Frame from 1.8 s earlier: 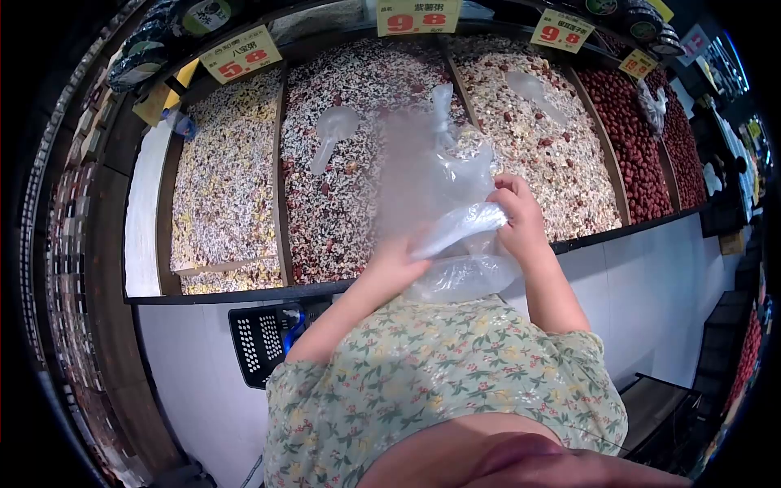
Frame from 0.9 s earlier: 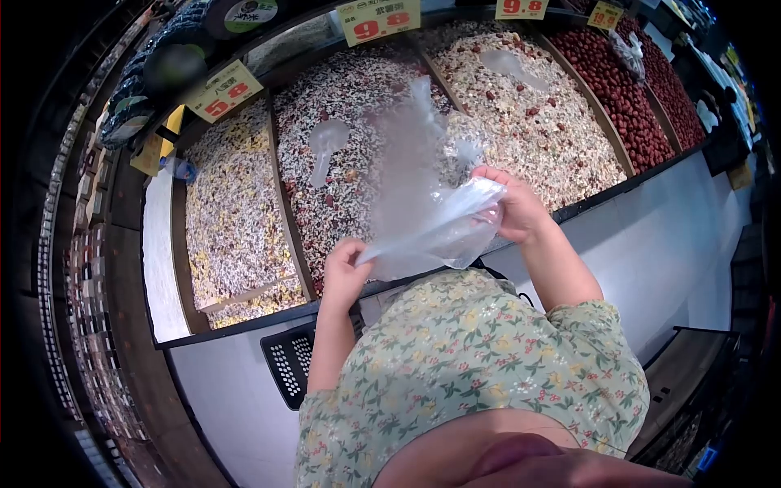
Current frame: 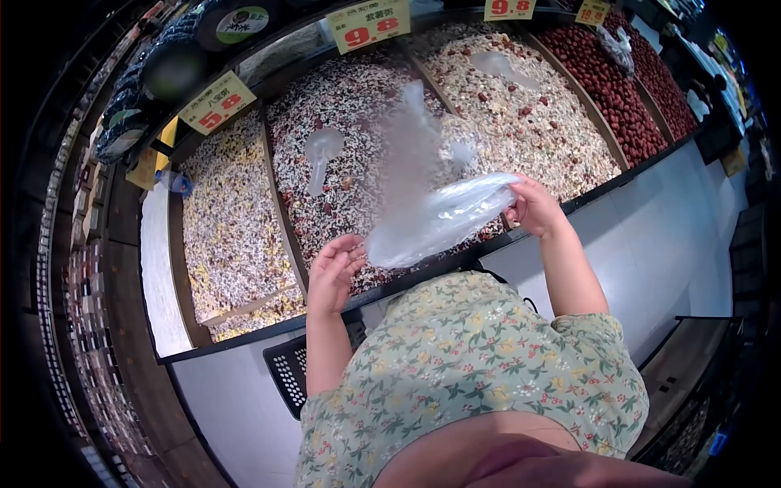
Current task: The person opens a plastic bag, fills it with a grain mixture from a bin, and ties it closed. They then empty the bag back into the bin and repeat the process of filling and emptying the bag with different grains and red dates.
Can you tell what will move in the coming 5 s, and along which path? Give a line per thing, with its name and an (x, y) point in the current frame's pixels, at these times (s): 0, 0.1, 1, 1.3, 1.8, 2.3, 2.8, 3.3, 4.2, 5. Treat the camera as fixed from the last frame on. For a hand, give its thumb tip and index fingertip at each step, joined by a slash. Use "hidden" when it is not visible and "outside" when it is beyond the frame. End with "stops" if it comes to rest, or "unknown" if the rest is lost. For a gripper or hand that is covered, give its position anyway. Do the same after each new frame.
empty clear plastic bag: (439, 220) (455, 179) (450, 68) stops
clear plastic bag with green print: (461, 146) (461, 146) (461, 146) (469, 148) (506, 157) (510, 248) (457, 270) (289, 330) (260, 334) (260, 332)
left hand: (344, 251)/(350, 238) (334, 255)/(340, 244) (386, 278)/(389, 271) (408, 273)/(412, 265) (433, 265)/(429, 254) (474, 250)/(454, 237) (440, 271)/(429, 259) (346, 307)/(341, 296) (303, 305)/(302, 297) (310, 301)/(304, 293)
right hand: (513, 181)/(501, 180) (529, 162)/(517, 158) (469, 165)/(459, 149) (461, 155)/(463, 144) (494, 128)/(488, 131) (469, 241)/(459, 239) (453, 253)/(444, 236) (355, 296)/(342, 286) (312, 291)/(312, 286) (307, 289)/(305, 283)

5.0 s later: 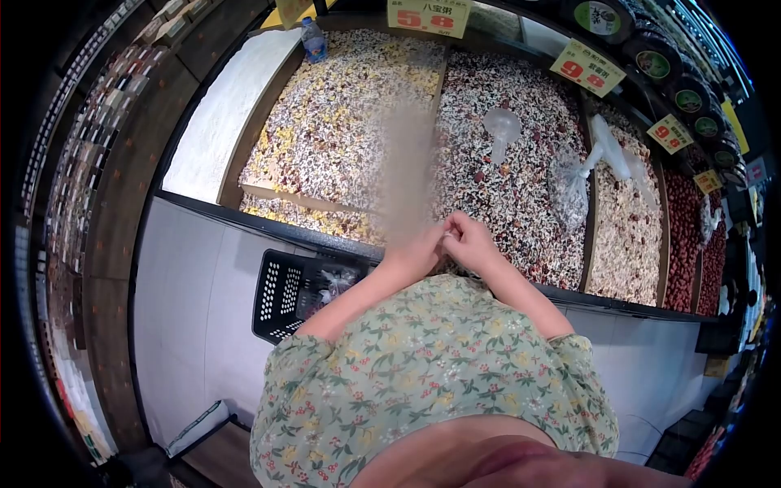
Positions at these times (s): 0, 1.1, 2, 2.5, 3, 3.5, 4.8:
clear plastic bag with green print: (444, 254) (446, 260) (443, 240) (457, 257) (456, 247) (455, 236) (470, 241)
left hand: (440, 247)/(441, 236) (433, 255)/(433, 250) (432, 236)/(437, 209) (443, 255)/(436, 253) (426, 229)/(420, 226) (383, 214)/(380, 214) (426, 232)/(427, 230)
right hand: (447, 234)/(448, 228) (446, 236)/(443, 233) (446, 251)/(442, 237) (484, 245)/(482, 225) (445, 253)/(447, 225) (550, 218)/(547, 218) (459, 268)/(454, 243)

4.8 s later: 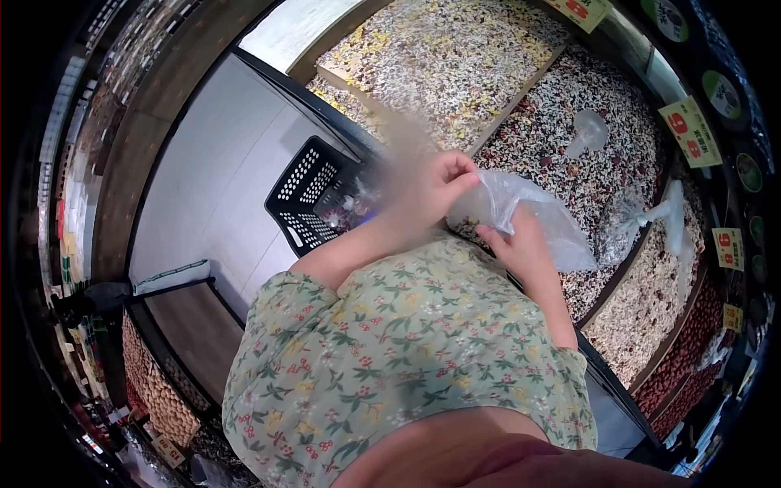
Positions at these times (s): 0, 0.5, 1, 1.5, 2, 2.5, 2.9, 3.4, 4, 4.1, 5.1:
clear plastic bag with green print: (512, 210) (513, 219) (504, 194) (498, 176) (422, 54) (410, 32) (423, 34) (440, 45) (437, 12) (435, 2) outside
left hand: (475, 176)/(477, 176) (489, 205)/(494, 202) (466, 203)/(462, 162) (426, 173)/(436, 150) (347, 88)/(357, 90) (334, 23)/(338, 25) (363, 9)/(367, 10) (400, 57)/(390, 58) (385, 7)/(381, 12) outside outside
right hand: (487, 231)/(496, 206) (470, 212)/(468, 195) (515, 190)/(510, 185) (549, 138)/(532, 136) outside outside (519, 10)/(513, 12) (526, 19)/(521, 21) (530, 26)/(523, 26) (527, 28)/(519, 27) (501, 26)/(494, 22)

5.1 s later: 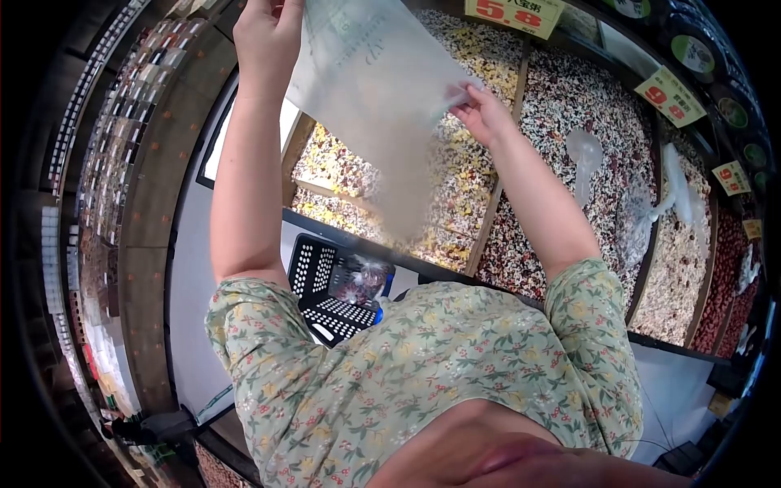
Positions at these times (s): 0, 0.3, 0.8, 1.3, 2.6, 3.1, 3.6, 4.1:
clear plastic bag with green print: (372, 67) (368, 62) (358, 77) (372, 203) (442, 245) (428, 263) (480, 241) (445, 239)
left hand: outside outside (310, 45)/(295, 28) (454, 232)/(443, 202) (426, 287)/(426, 267) (423, 269)/(431, 263) (457, 304)/(456, 285) (406, 264)/(420, 250)
right hand: (470, 86)/(461, 82) (486, 88)/(474, 79) (501, 111)/(489, 99) (449, 214)/(435, 205) (507, 249)/(499, 243) (506, 293)/(502, 266) (572, 235)/(556, 232) (558, 242)/(535, 230)

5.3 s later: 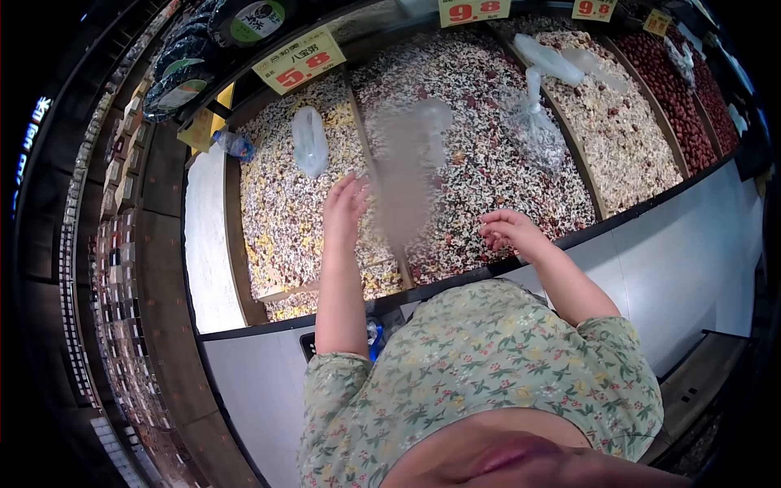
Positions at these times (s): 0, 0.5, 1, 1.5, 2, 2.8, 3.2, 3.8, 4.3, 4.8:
knotted bag of dark mixed grains: (537, 131) (537, 131) (537, 131) (537, 131) (537, 131) (547, 137) (524, 205) (485, 203) (487, 205) (490, 208)
translucent plastic scoop: (432, 122) (432, 107) (432, 88) (462, 55) stops
left hand: (350, 184)/(350, 173) (466, 152)/(445, 131) (425, 102)/(414, 90) (461, 61)/(451, 53) (523, 101)/(514, 96) (547, 127)/(539, 117) (531, 187)/(512, 170) (502, 200)/(497, 195) (493, 206)/(490, 202) (494, 209)/(491, 201)
right hand: (490, 226)/(483, 222) (541, 225)/(537, 222) (557, 230)/(554, 226) (557, 230)/(554, 224) (555, 232)/(552, 225) (557, 231)/(555, 225) (556, 203)/(553, 197) (511, 208)/(506, 195) stops

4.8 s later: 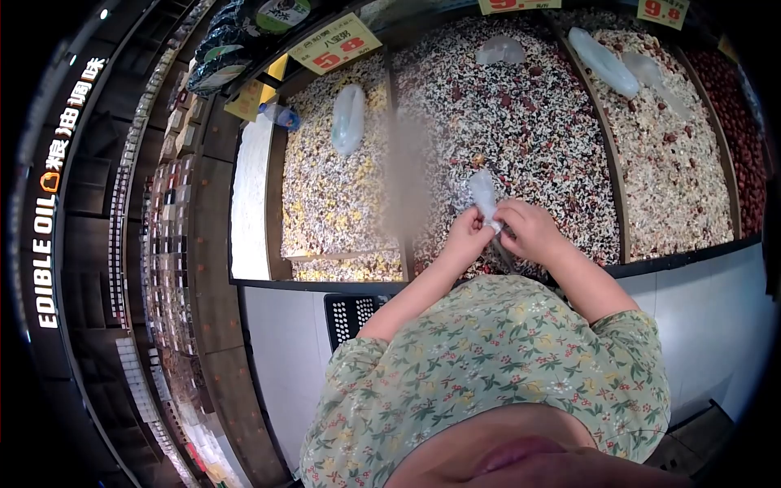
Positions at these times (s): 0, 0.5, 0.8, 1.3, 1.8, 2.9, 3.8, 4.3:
knotted bag of dark mixed grains: (493, 224) (502, 225) (506, 228) (509, 234) (506, 234) (505, 234) (501, 236) (500, 237)
left hand: (494, 227)/(494, 218) (501, 227)/(497, 216) (501, 238)/(501, 218) (502, 237)/(512, 223) (497, 235)/(504, 222) (498, 238)/(500, 223) (491, 233)/(493, 224) (494, 235)/(493, 228)
right hand: (504, 230)/(499, 216) (513, 224)/(515, 213) (512, 226)/(521, 222) (513, 228)/(522, 227) (511, 229)/(512, 218) (505, 224)/(506, 212) stops

